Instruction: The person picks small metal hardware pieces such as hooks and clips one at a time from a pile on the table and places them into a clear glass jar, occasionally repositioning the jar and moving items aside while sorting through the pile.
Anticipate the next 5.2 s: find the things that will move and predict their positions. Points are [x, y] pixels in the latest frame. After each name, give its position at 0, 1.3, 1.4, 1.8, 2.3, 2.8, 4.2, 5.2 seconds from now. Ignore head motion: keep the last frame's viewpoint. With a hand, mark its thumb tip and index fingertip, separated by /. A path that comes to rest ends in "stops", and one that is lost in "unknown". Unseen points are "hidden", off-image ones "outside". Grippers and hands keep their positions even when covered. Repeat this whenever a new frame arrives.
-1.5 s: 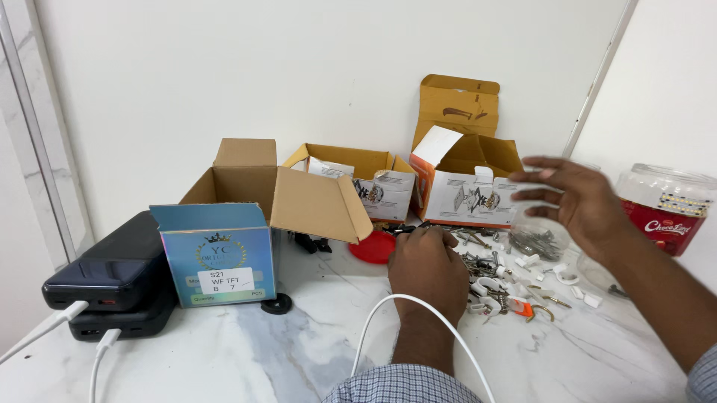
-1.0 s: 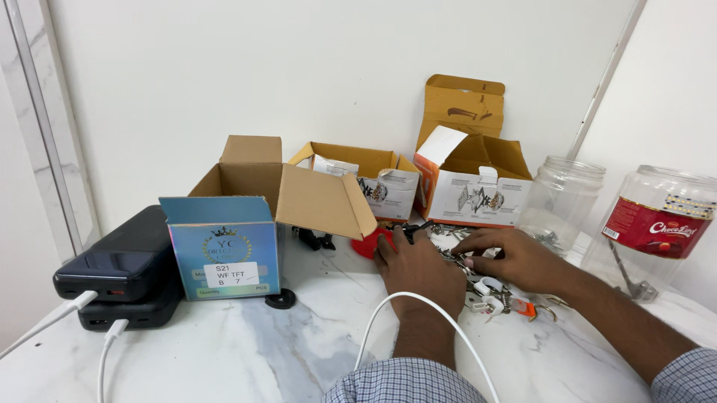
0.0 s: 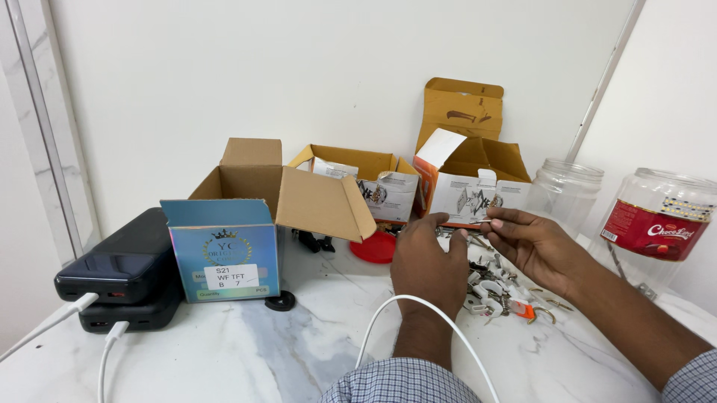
small silver screw: [483, 222] [535, 172] [555, 166] hidden hidden hidden hidden hidden
left hand: [460, 232]/[444, 222] [455, 234]/[451, 235] [458, 240]/[458, 240] [464, 246]/[462, 247] [455, 244]/[454, 244] [446, 260]/[434, 225] [456, 236]/[450, 222] [457, 237]/[456, 234]
right hand: [501, 222]/[489, 215] [571, 178]/[531, 164] [586, 173]/[549, 155] [608, 159]/[578, 141] [466, 281]/[449, 246] [466, 268]/[466, 264] [479, 235]/[471, 234] [480, 235]/[469, 232]

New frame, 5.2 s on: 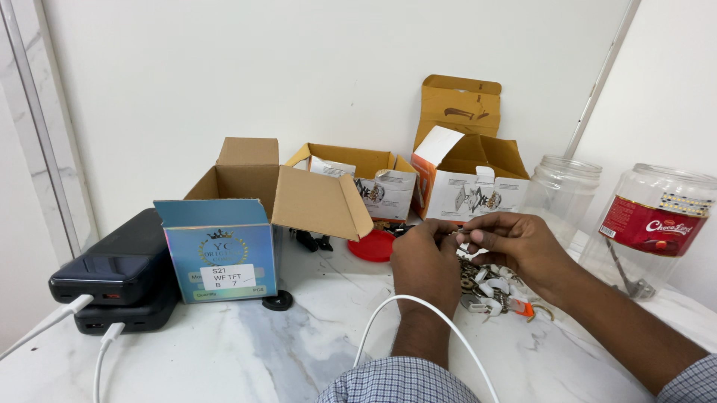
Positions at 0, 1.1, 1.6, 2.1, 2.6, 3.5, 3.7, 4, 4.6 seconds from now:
small metal screw: [459, 231] [494, 247] hidden hidden hidden hidden hidden hidden hidden
long silver screw: hidden hidden hidden [451, 230] [444, 234] [472, 221] [477, 223] [473, 227] [490, 218]
left hand: [455, 235]/[454, 232] [451, 236]/[446, 232] [454, 245]/[450, 244] [441, 240]/[442, 235] [442, 241]/[418, 204] [468, 233]/[434, 219] [467, 233]/[435, 217] [460, 229]/[441, 213] [433, 220]/[436, 216]
right hand: [478, 232]/[467, 230] [501, 220]/[476, 223] [596, 145]/[574, 135] [467, 238]/[455, 224] [456, 246]/[450, 239] [491, 224]/[470, 213] [488, 223]/[471, 209] [486, 225]/[473, 220] [492, 220]/[487, 220]

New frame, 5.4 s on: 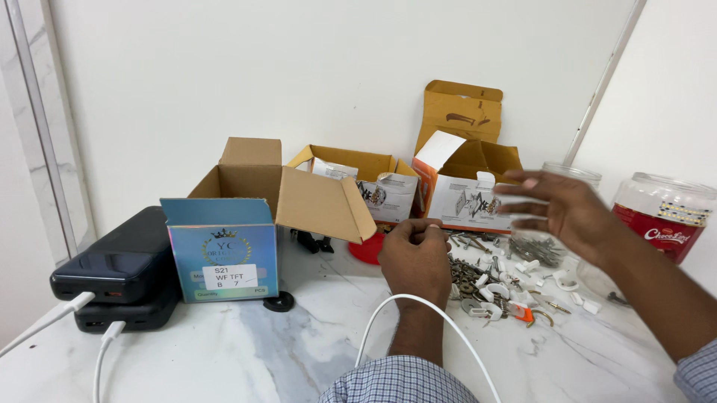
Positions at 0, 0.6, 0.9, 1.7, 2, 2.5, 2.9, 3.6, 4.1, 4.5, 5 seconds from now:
round-headed metal screw: hidden hidden hidden [462, 232] [462, 232] [510, 193] [509, 194] [462, 235] [454, 237] hidden hidden
left hand: [433, 229]/[439, 227] [438, 240]/[436, 239] [433, 236]/[434, 237] [466, 237]/[459, 234] [456, 234]/[453, 233] [449, 223]/[440, 230] [446, 226]/[440, 226] [458, 239]/[452, 242] [448, 228]/[442, 232] [460, 234]/[455, 236] [494, 253]/[487, 258]
right hand: [528, 183]/[507, 179] [452, 284]/[438, 260] [459, 261]/[452, 252] [476, 237]/[466, 232] [475, 235]/[462, 231] [514, 201]/[505, 190] [516, 203]/[507, 194] [471, 247]/[472, 245] [474, 243]/[461, 241] [520, 196]/[504, 187] [599, 165]/[583, 145]

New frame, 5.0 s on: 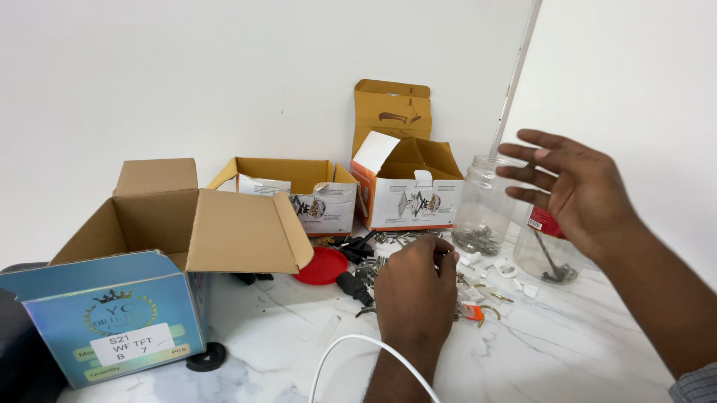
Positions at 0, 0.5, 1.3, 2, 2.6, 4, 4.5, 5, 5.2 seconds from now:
small metal fastener: hidden [442, 257] [436, 243] [435, 246] hidden hidden hidden hidden hidden
left hand: [454, 255]/[447, 260] [435, 257]/[431, 258] [432, 253]/[428, 248] [426, 250]/[422, 238] [427, 261]/[433, 256] [418, 287]/[397, 263] [411, 289]/[401, 274] [434, 257]/[425, 263] [426, 251]/[421, 257]
right hand: [542, 155]/[525, 135] [444, 270]/[437, 252] [451, 248]/[441, 241] [451, 258]/[436, 254] [483, 207]/[465, 186] [423, 280]/[417, 273] [438, 239]/[431, 232] [447, 231]/[438, 227] [448, 230]/[440, 226]

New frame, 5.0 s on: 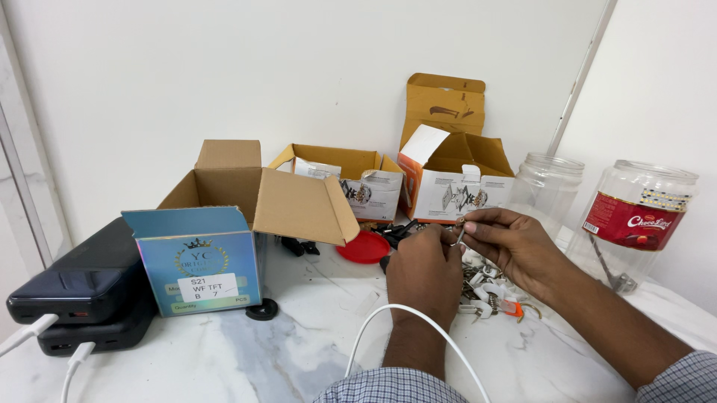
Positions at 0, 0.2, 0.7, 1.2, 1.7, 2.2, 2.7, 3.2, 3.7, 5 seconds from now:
thin silver screw: [460, 234] [459, 232] [458, 229] [455, 232] [471, 208] [556, 149] hidden hidden hidden hidden
left hand: [460, 244]/[452, 250] [453, 238]/[448, 244] [446, 231]/[443, 241] [443, 230]/[440, 239] [433, 234]/[427, 218] [437, 245]/[436, 228] [438, 246]/[441, 240] [447, 271]/[425, 260] [441, 253]/[425, 238] [455, 234]/[456, 224]
right hand: [477, 225]/[468, 221] [478, 223]/[470, 219] [473, 227]/[465, 226] [470, 232]/[457, 229] [487, 211]/[475, 207] [565, 150]/[562, 145] [545, 171]/[540, 159] [457, 266]/[455, 261] [470, 237]/[467, 242] [472, 247]/[469, 242]

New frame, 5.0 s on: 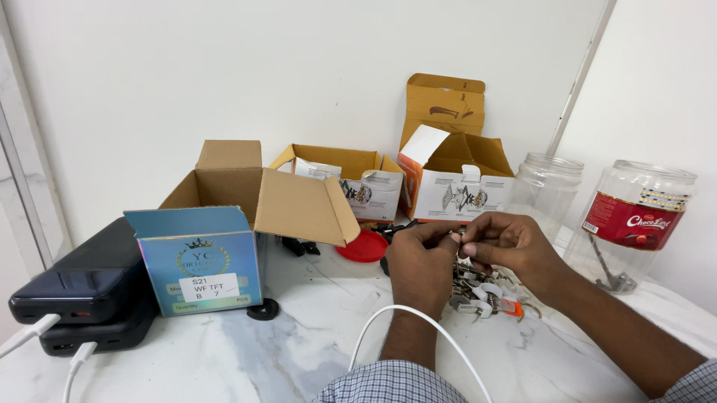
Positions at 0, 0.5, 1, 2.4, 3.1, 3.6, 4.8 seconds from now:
thin metal nail: hidden hidden hidden hidden [447, 255] [449, 239] [453, 229]
left hand: [453, 235]/[454, 225] [448, 240]/[454, 234] [443, 248]/[446, 245] [459, 242]/[455, 237] [435, 235]/[435, 234] [436, 238]/[439, 228] [435, 233]/[435, 217]
right hand: [470, 248]/[467, 243] [552, 166]/[540, 151] [485, 217]/[473, 210] [464, 243]/[453, 241] [458, 259]/[448, 254] [463, 244]/[454, 242] [483, 227]/[468, 212]

